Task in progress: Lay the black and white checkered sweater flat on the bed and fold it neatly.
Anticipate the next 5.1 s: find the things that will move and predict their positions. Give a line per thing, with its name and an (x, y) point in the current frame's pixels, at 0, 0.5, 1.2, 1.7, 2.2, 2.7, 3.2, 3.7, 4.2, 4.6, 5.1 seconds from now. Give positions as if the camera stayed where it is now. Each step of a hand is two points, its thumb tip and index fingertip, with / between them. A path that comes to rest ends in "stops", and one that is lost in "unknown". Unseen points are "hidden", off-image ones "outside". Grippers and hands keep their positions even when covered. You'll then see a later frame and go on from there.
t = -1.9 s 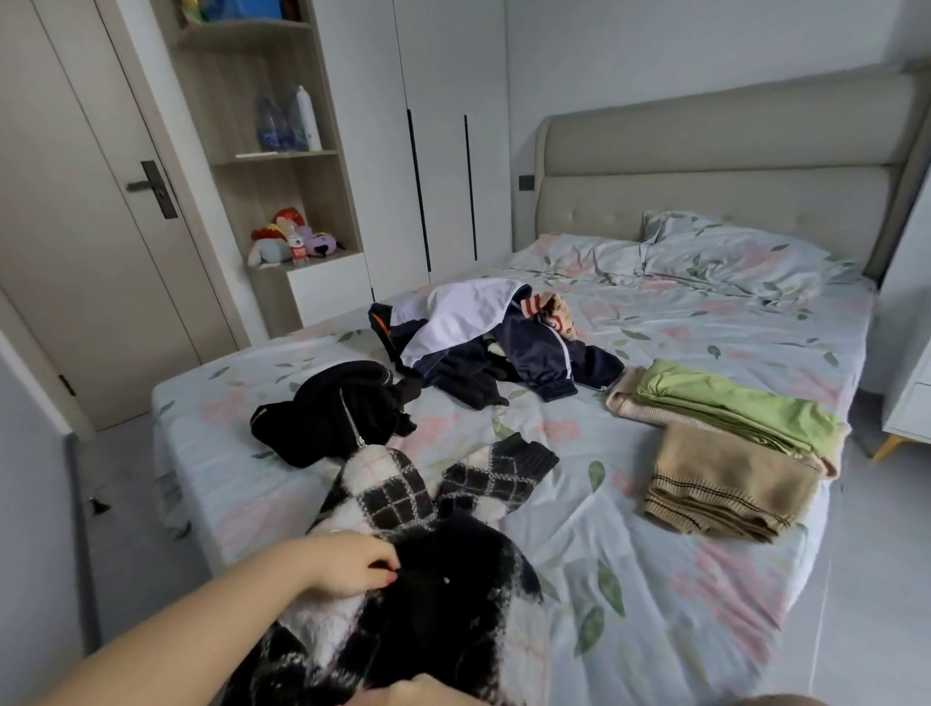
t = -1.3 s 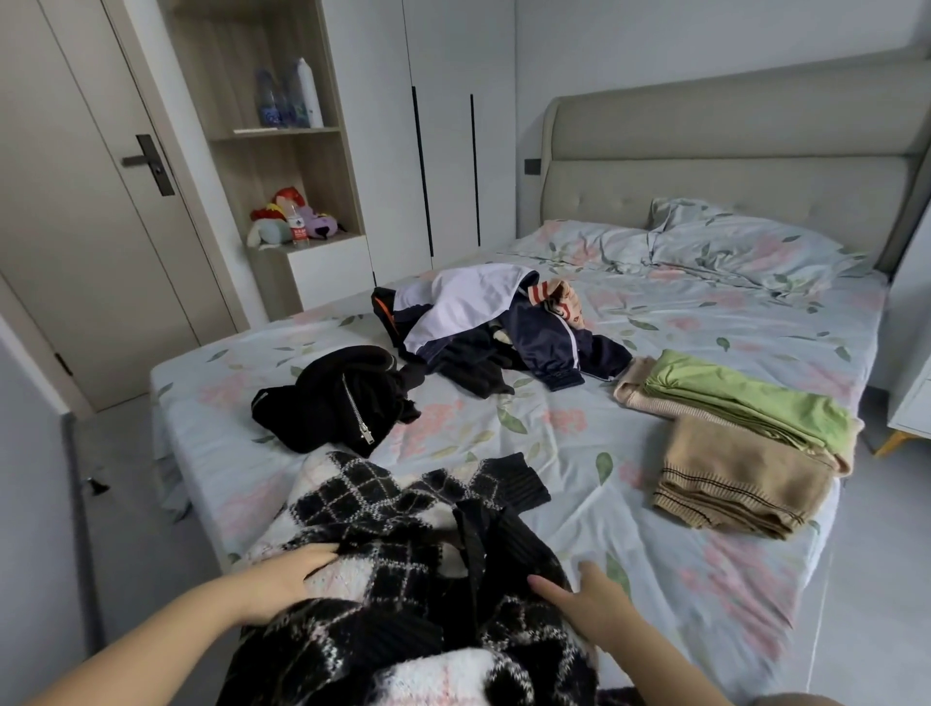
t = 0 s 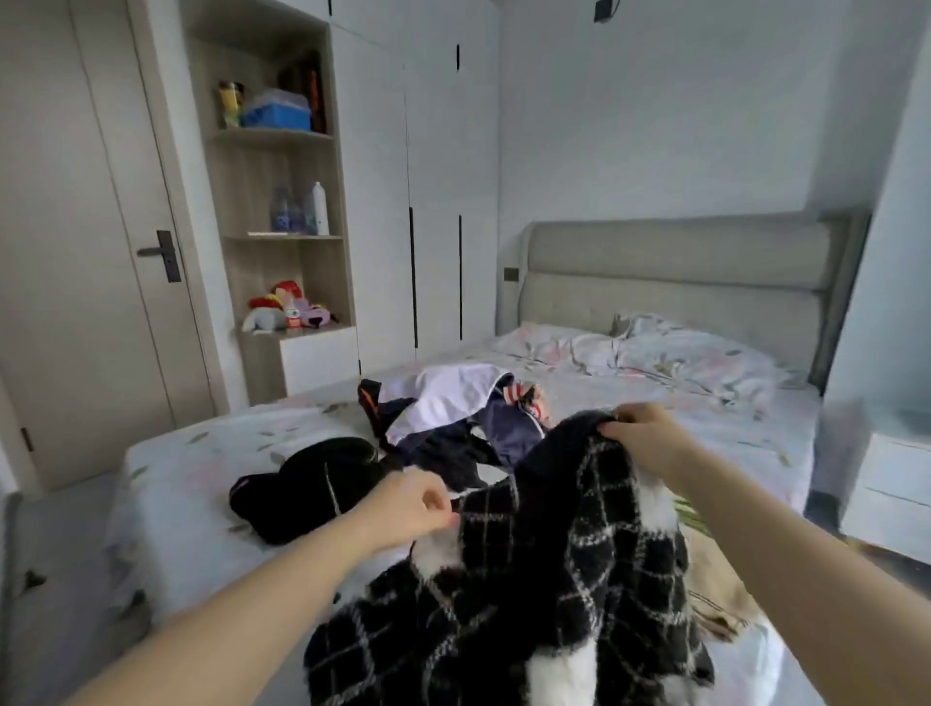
black and white checkered sweater: (531, 590) (549, 628) (493, 673) outside outside (505, 676) (497, 662) (529, 558) (501, 560) (517, 665) (508, 691)
left hand: (457, 523)/(449, 523) (484, 626)/(470, 623) (276, 503)/(276, 525) (272, 600)/(255, 653) (465, 646)/(474, 642) (473, 645)/(452, 581) (399, 630)/(388, 600) (363, 471)/(357, 479) (351, 499)/(391, 472) outside/(428, 700) outside/(389, 640)
right hand: (601, 430)/(608, 443) (646, 478)/(642, 486) (633, 534)/(654, 558) (599, 690)/outside (588, 632)/(599, 601) (567, 637)/(579, 593) (571, 599)/(579, 592) (626, 395)/(652, 385) (622, 483)/(614, 445) outside outside/(574, 638)

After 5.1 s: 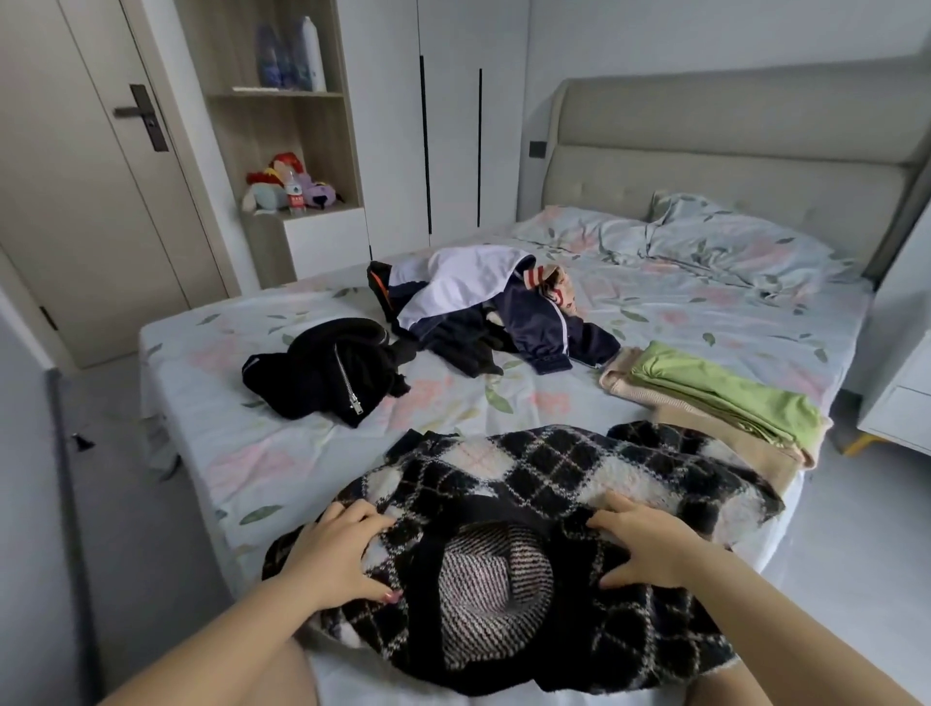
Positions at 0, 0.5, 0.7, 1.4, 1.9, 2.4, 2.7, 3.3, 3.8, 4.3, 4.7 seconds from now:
black and white checkered sweater: (516, 553) (517, 552) (519, 551) (521, 503) (557, 349) (598, 325) (597, 365) (676, 373) (627, 387) (493, 219) (523, 20)
left hand: (402, 589)/(400, 506) (411, 566)/(406, 523) (412, 561)/(406, 538) (353, 378)/(357, 372) (297, 58)/(298, 68) (273, 136)/(274, 136) (316, 266)/(309, 258) (450, 481)/(463, 419) (346, 229)/(349, 225) outside unknown
right hand: (595, 579)/(584, 511) (615, 559)/(606, 528) (620, 553)/(612, 540) (676, 367)/(685, 369) (802, 114)/(828, 145) outside outside/(779, 14) (717, 10)/(703, 48) (826, 89)/(847, 133) outside outside

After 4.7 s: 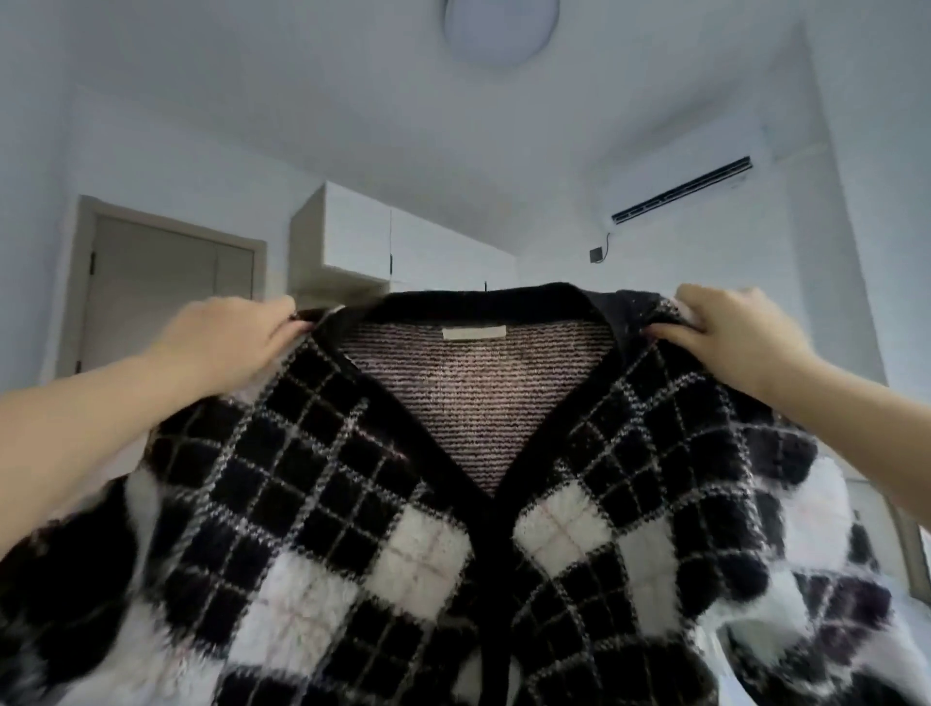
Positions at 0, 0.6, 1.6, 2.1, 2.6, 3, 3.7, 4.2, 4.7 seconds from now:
black and white checkered sweater: (487, 539) (502, 571) outside outside outside outside (511, 605) (492, 591) outside
left hand: (304, 317)/(268, 325) (310, 349)/(280, 365) (523, 566)/(511, 591) unknown
right hand: (647, 325)/(706, 331) (655, 341)/(718, 346) (489, 625)/(481, 533) (532, 564)/(528, 547) (563, 505)/(579, 504) (513, 536)/(512, 517) (702, 385)/(737, 403) (644, 379)/(700, 391) (568, 665)/(582, 651)

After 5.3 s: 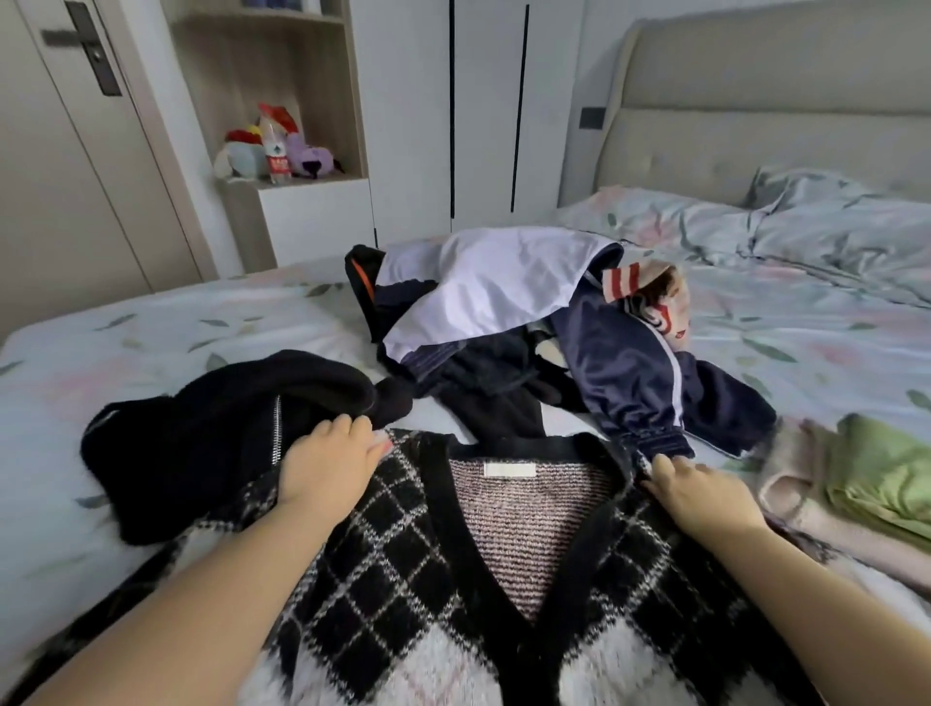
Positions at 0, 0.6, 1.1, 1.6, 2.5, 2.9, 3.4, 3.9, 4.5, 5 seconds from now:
black and white checkered sweater: (516, 619) outside outside outside outside outside outside outside outside outside
left hand: (376, 458)/(349, 457) outside unknown
right hand: (641, 480)/(662, 477) outside outside outside outside outside outside outside unknown

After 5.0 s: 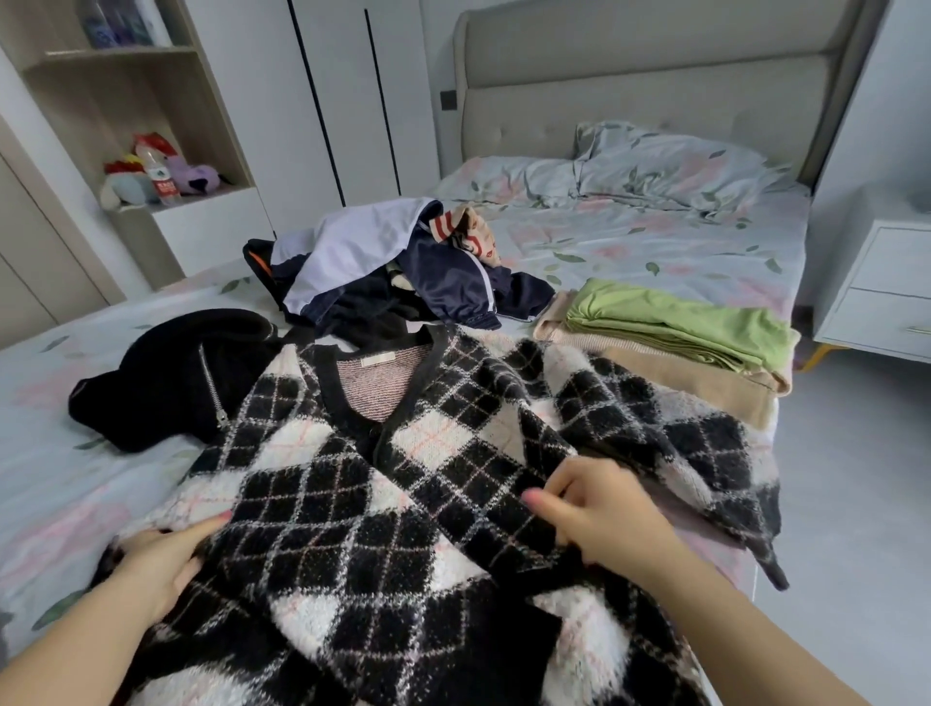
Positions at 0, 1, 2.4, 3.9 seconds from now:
black and white checkered sweater: (407, 531) (420, 515) (375, 559) (390, 586)
left hand: (232, 510)/(194, 514) (513, 508)/(499, 536) (241, 655)/(232, 607) (238, 649)/(224, 662)
right hand: (524, 492)/(547, 508) (772, 497)/(751, 539) (524, 505)/(522, 449) (491, 445)/(510, 412)

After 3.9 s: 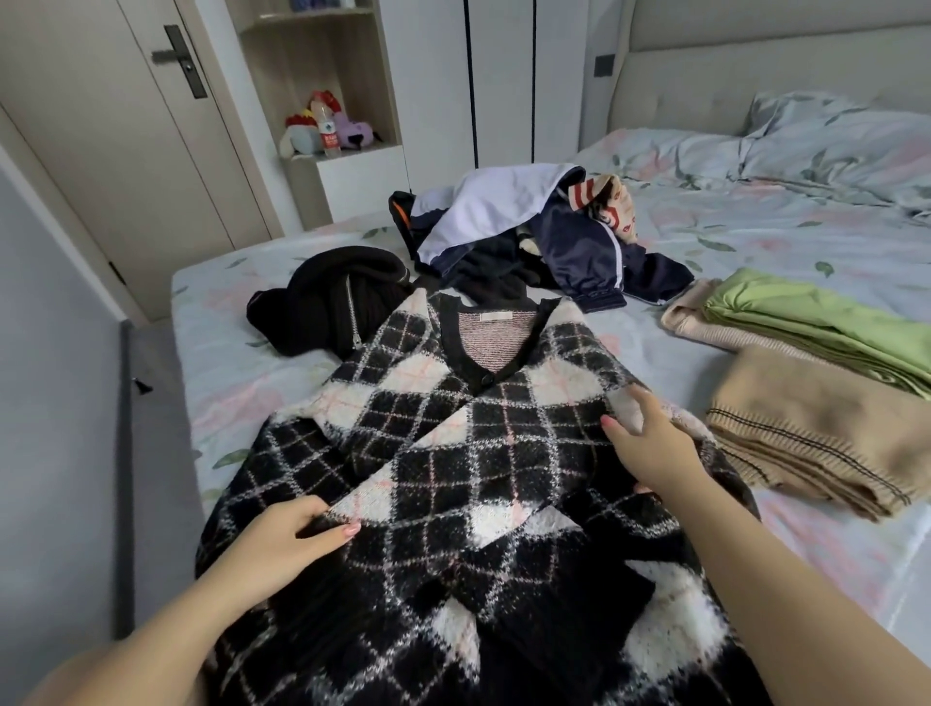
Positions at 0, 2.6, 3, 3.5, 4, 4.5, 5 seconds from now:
black and white checkered sweater: (480, 517) (465, 432) (459, 347) (467, 357) (463, 369) (445, 381) (454, 395)
left hand: (355, 524)/(339, 533) (180, 354)/(203, 344) (356, 328)/(362, 321) (343, 385)/(342, 425) (333, 384)/(332, 396) (411, 401)/(424, 438) (426, 426)/(428, 436)
right hand: (600, 413)/(625, 386) (779, 307)/(774, 300) (642, 314)/(628, 330) (656, 368)/(635, 404) (651, 409)/(642, 400) (475, 377)/(486, 326) (439, 454)/(459, 420)

